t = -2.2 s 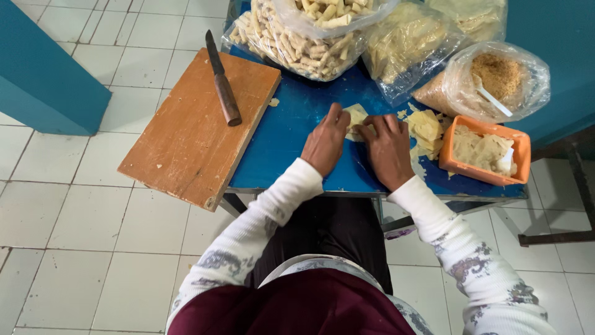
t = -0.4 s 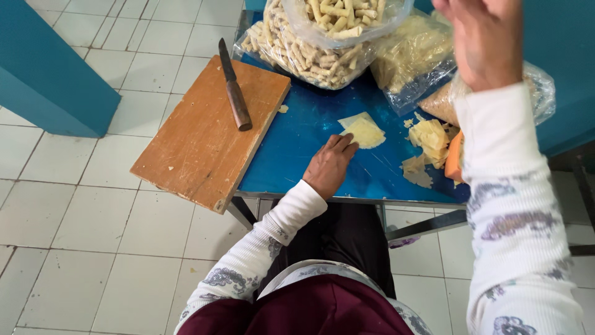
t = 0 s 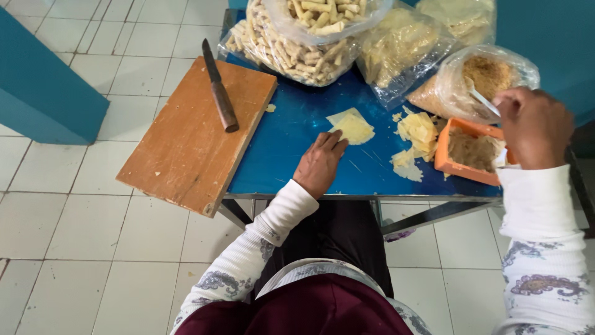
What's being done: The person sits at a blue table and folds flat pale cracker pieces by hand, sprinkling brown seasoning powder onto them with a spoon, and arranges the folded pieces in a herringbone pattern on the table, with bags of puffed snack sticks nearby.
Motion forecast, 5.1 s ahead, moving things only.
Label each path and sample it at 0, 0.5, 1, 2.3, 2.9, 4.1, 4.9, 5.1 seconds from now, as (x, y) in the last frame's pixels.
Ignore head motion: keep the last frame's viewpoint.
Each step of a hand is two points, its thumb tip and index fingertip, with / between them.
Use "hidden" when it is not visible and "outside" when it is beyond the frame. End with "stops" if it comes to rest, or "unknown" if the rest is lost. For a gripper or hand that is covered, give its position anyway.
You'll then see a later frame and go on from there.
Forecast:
white plastic spoon: (483, 100) (492, 88) (497, 89) (372, 133) (371, 136) (485, 107) stops
left hand: (340, 152)/(345, 139) (338, 153)/(344, 139) (339, 152)/(345, 140) (337, 139)/(331, 136) (331, 142)/(330, 143) (336, 148)/(340, 139) (336, 136)/(337, 132) (340, 140)/(337, 128)
right hand: (500, 98)/(500, 96) (509, 105)/(509, 104) (519, 105)/(518, 100) (392, 131)/(391, 129) (391, 132)/(390, 131) (377, 143)/(377, 137) (367, 147)/(363, 140) (366, 150)/(362, 142)

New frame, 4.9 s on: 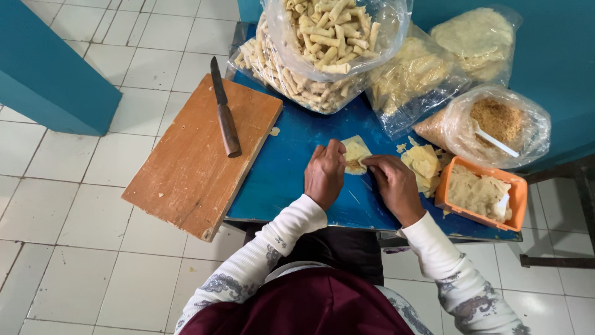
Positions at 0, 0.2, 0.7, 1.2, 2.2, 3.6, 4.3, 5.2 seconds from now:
pale pastry wrapper: (354, 156) (355, 157) (354, 153) (357, 152) (354, 153) (350, 152) (350, 149) (381, 24)
left hand: (340, 154)/(341, 151) (344, 157)/(342, 146) (354, 175)/(351, 157) (349, 154)/(352, 151) (354, 155)/(351, 155) (336, 180)/(348, 163) (335, 183)/(352, 167) (344, 151)/(334, 140)
right hand: (370, 167)/(366, 160) (369, 170)/(366, 162) (368, 160)/(369, 158) (364, 158)/(362, 154) (359, 164)/(361, 158) (369, 163)/(355, 147) (369, 157)/(353, 138) (425, 28)/(423, 9)

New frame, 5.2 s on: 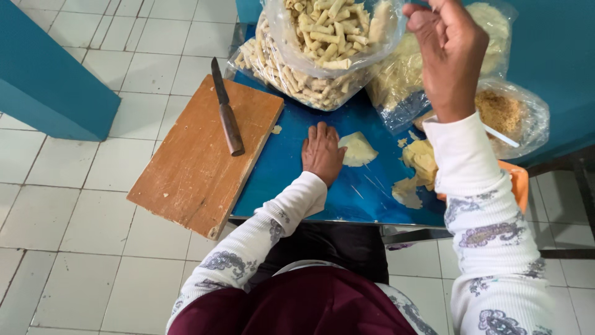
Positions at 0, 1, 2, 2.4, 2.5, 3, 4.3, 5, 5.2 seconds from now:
white plastic spoon: (498, 135) (479, 130) (377, 172) (353, 183) (354, 184) (393, 172) (492, 124) stops
pale pastry wrapper: (357, 150) (344, 174) stops
left hand: (345, 148)/(335, 138) (334, 166)/(328, 164) (321, 181)/(317, 160) (328, 181)/(326, 161) (330, 180)/(328, 160) (329, 181)/(332, 162) (331, 191)/(332, 168) stops
right hand: (423, 22)/(420, 4) (491, 139)/(493, 142) (396, 177)/(393, 173) (368, 190)/(371, 190) (368, 192)/(369, 191) (415, 182)/(415, 179) (449, 205)/(455, 196) (438, 199)/(448, 194) (391, 193)/(371, 182)

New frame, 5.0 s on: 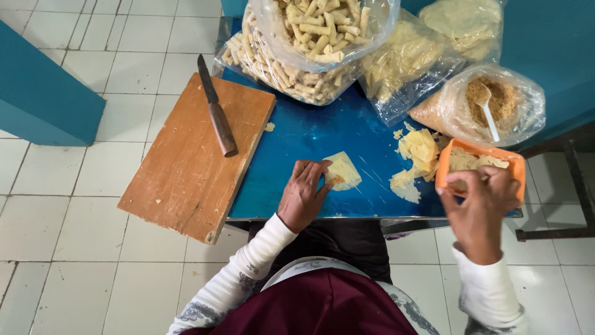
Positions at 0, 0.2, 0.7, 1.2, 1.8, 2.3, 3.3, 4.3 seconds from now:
left hand: (330, 186)/(330, 162) (330, 185)/(332, 162) (338, 186)/(336, 164) (333, 191)/(331, 169) (334, 191)/(334, 169) (337, 184)/(333, 175) (338, 169)/(332, 167) (324, 186)/(335, 171)
right hand: (436, 189)/(445, 183) (389, 185)/(368, 175) (377, 181)/(353, 171) (363, 185)/(365, 182) (352, 191)/(352, 178) (350, 176)/(352, 175) (340, 176)/(343, 173) (353, 170)/(342, 154)

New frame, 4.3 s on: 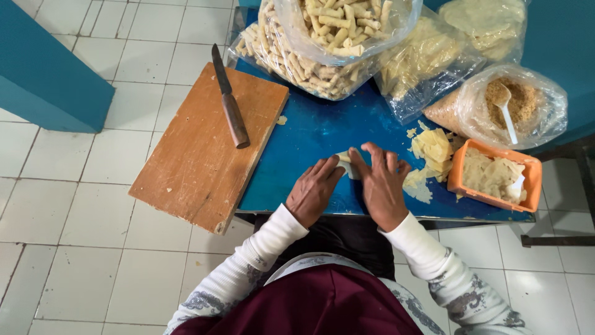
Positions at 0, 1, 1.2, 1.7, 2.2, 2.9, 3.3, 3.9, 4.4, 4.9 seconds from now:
white plastic spoon: (506, 112) (506, 112) (504, 110) (501, 106) (494, 106) (507, 122) (462, 146) (423, 167) (402, 169) (378, 171)
pale pastry wrapper: (346, 158) (381, 7) hidden hidden hidden hidden hidden hidden hidden hidden
pale pastry wrapper: hidden (353, 164) (353, 164) (380, 162) (350, 176) (338, 174) stops
torn pastry wrapper scrap: (416, 186) (416, 186) (416, 186) (416, 186) (416, 186) (414, 183) (388, 182) (384, 185) (355, 172) (354, 174)
left hand: (332, 182)/(343, 168) (338, 161)/(331, 149) (336, 156)/(332, 153) (363, 154)/(355, 155) (331, 174)/(332, 162) (407, 177)/(403, 163) (383, 175)/(380, 167) (382, 173)/(383, 166) (339, 172)/(335, 172) (314, 158)/(307, 161)
right hand: (362, 168)/(351, 151) (436, 24)/(424, 19) (500, 43)/(494, 36) (516, 127)/(518, 130) (507, 120)/(505, 121) (524, 144)/(521, 143) (482, 167)/(479, 161) (442, 186)/(438, 180) (422, 188)/(418, 183) (397, 184)/(394, 181)

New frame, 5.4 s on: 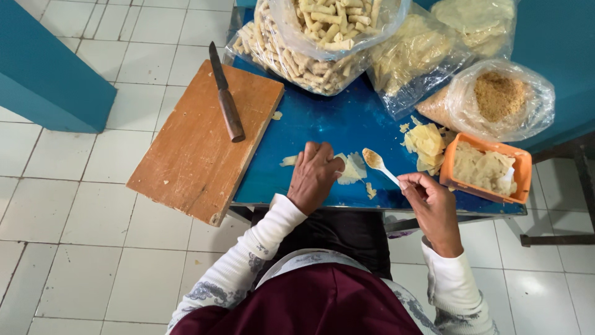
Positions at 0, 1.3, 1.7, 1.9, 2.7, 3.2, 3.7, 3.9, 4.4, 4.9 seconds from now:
white plastic spoon: (383, 167) (359, 174) (355, 177) (357, 176) (433, 147) (503, 108) stops
left hand: (337, 175)/(338, 171) (323, 174)/(326, 172) (321, 170)/(324, 168) (325, 170)/(317, 159) (321, 166)/(320, 167) (324, 169)/(323, 163) (327, 171)/(327, 155) (328, 171)/(328, 155) (337, 172)/(335, 157) (339, 177)/(339, 172)
right hand: (402, 183)/(400, 180) (380, 184)/(380, 181) (377, 186)/(377, 183) (381, 191)/(379, 187) (454, 166)/(455, 164) (425, 149)/(424, 145) (365, 180)/(371, 176) (364, 179)/(368, 178) (355, 183)/(355, 174) (353, 171)/(356, 170)

